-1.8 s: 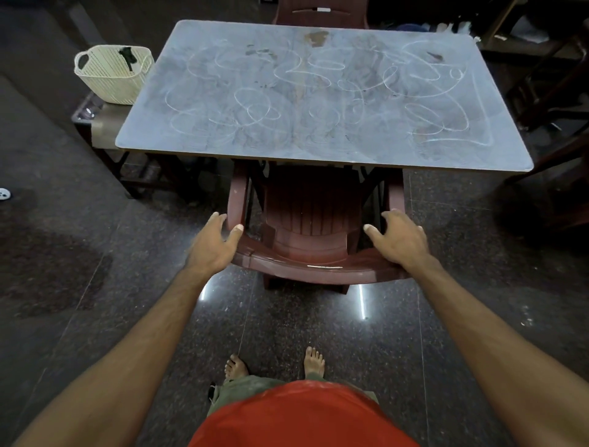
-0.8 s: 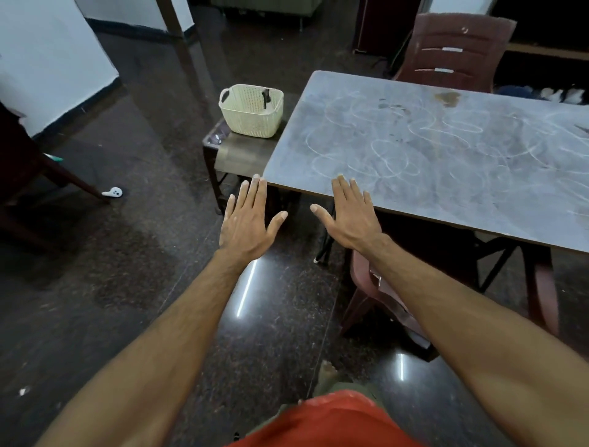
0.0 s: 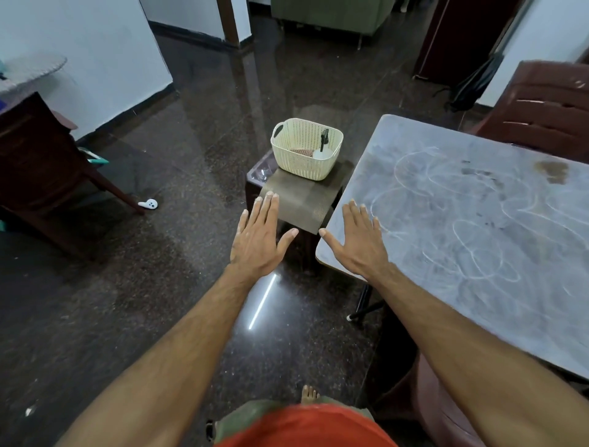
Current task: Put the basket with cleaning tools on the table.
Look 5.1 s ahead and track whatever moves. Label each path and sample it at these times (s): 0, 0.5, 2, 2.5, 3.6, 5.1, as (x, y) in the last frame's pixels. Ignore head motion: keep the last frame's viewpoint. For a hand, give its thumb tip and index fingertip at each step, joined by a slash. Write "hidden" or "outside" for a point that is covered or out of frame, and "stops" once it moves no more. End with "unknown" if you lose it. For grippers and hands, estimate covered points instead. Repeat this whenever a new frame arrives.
cream plastic basket: (306, 149) (306, 149) (307, 138) (308, 146) (299, 143) (468, 166)
left hand: (293, 228)/(271, 195) (268, 172)/(255, 148) (280, 126)/(274, 116) (277, 128)/(279, 132) (265, 116)/(265, 120) (424, 128)/(427, 136)
right hand: (324, 228)/(347, 203) (302, 179)/(327, 162) (333, 136)/(347, 143) (338, 144)/(336, 148) (346, 139)/(340, 141) (536, 171)/(533, 173)

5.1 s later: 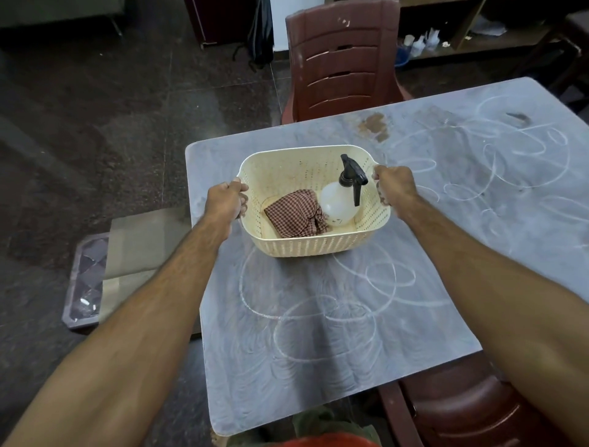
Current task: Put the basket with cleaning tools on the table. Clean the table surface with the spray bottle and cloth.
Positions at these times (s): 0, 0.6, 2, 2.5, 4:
cream plastic basket: (311, 200) (302, 191) stops
white spray bottle with black trigger: (342, 194) (342, 194) (326, 174) (270, 249) (258, 286)
left hand: (237, 180)/(247, 188) (231, 173)/(241, 181) (226, 222)/(228, 223) (257, 255)/(250, 228) (257, 286)/(250, 268)
right hand: (375, 173)/(373, 180) (363, 163)/(361, 172) (326, 150)/(334, 154) (271, 221)/(267, 203) (253, 273)/(246, 260)

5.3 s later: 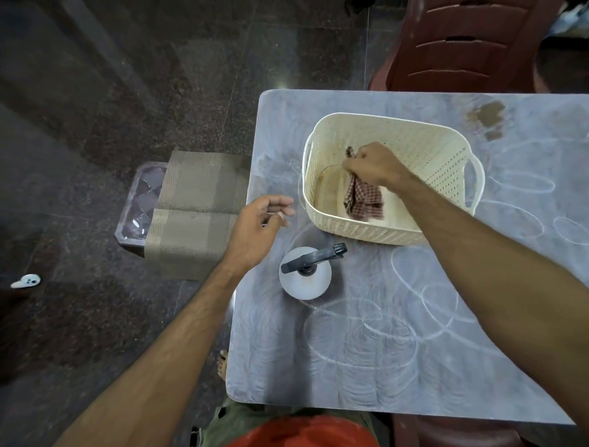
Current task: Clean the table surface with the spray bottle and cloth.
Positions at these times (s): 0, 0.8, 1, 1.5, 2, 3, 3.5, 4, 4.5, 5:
white spray bottle with black trigger: (306, 270) (306, 270) (306, 270) (306, 270) (306, 270) (316, 290) (242, 382) (200, 446) outside outside
red checkered cloth: (363, 194) (377, 226) (393, 225) (428, 253) (424, 306) (400, 365) (383, 402) (357, 420) outside outside
left hand: (277, 216)/(291, 204) (375, 172)/(383, 189) (385, 201)/(388, 201) (415, 284)/(430, 265) (305, 310)/(305, 311) (329, 291)/(344, 249) (272, 347)/(272, 344) (231, 399)/(226, 404) outside outside
right hand: (343, 164)/(359, 171) (381, 204)/(375, 204) (436, 180)/(413, 200) (413, 218)/(395, 228) (428, 272)/(414, 266) (409, 329)/(396, 321) (394, 355)/(383, 349) (365, 362)/(353, 353) (375, 390)/(362, 386) (451, 405)/(434, 392)

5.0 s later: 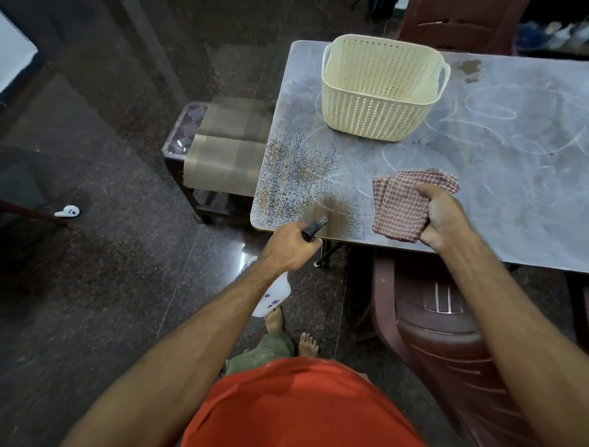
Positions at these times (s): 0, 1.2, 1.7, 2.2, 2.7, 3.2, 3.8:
white spray bottle with black trigger: (277, 279) (305, 247) (281, 239) (248, 233) (218, 214) (208, 186) (210, 163)
red checkered cloth: (408, 204) (443, 201) (385, 212) (348, 196) (328, 190) (308, 183) (310, 168)
left hand: (318, 238)/(307, 246) (350, 222)/(340, 223) (312, 198)/(305, 204) (273, 191)/(268, 199) (248, 174)/(246, 181) (242, 153)/(241, 159) (246, 137)/(244, 144)
right hand: (410, 189)/(401, 188) (441, 189)/(436, 190) (357, 223)/(363, 211) (331, 207)/(338, 186) (310, 197)/(322, 178) (290, 188)/(302, 169) (292, 169)/(304, 153)

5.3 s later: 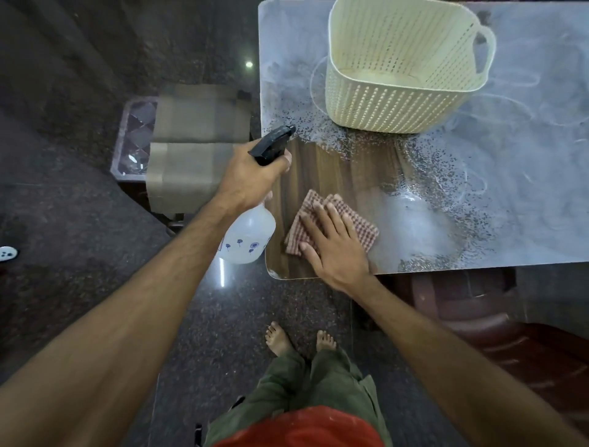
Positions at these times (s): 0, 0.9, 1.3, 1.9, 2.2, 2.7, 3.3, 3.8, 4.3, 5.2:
white spray bottle with black trigger: (249, 217) (345, 198) (379, 198) (399, 209) (408, 216) (423, 217) (436, 208) (440, 194) (438, 185) (448, 200)
red checkered cloth: (329, 226) (449, 164) (464, 187) (462, 227) (431, 215) (502, 205) (523, 196) (530, 190) (526, 189) (504, 177)
left hand: (287, 156)/(285, 162) (387, 143)/(374, 150) (425, 145)/(410, 153) (442, 156)/(433, 162) (456, 165)/(447, 169) (474, 172)/(465, 175) (490, 163)/(473, 169) (493, 148)/(474, 154) (491, 137)/(470, 146) (498, 155)/(486, 162)
right hand: (305, 243)/(308, 215) (428, 161)/(437, 145) (440, 194)/(444, 170) (440, 239)/(438, 211) (402, 227)/(403, 201) (475, 206)/(483, 185) (498, 192)/(507, 174) (505, 188)/(513, 170) (500, 191)/(508, 170) (479, 178)/(486, 159)

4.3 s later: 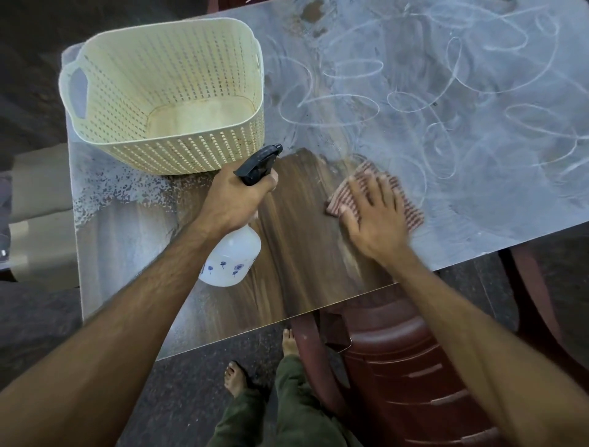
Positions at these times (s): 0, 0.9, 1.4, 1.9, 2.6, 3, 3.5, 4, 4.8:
white spray bottle with black trigger: (234, 239) (247, 254) (261, 266) (266, 250) (297, 234) (274, 235) (256, 232) (247, 230) (251, 258)
red checkered cloth: (374, 199) (350, 190) (401, 223) (405, 218) (411, 226) (386, 186) (404, 158) (388, 162) (387, 208)
left hand: (275, 172)/(268, 181) (290, 189)/(286, 196) (308, 201)/(303, 208) (305, 185)/(295, 198) (349, 172)/(345, 179) (318, 169)/(318, 174) (295, 165)/(294, 171) (289, 166)/(290, 172) (296, 195)/(297, 200)
right hand: (345, 208)/(355, 180) (321, 198)/(331, 172) (373, 225)/(386, 199) (377, 219)/(393, 196) (382, 227)/(396, 204) (356, 188)/(372, 166) (376, 151)/(394, 133) (358, 163)/(371, 139) (354, 207)/(373, 184)

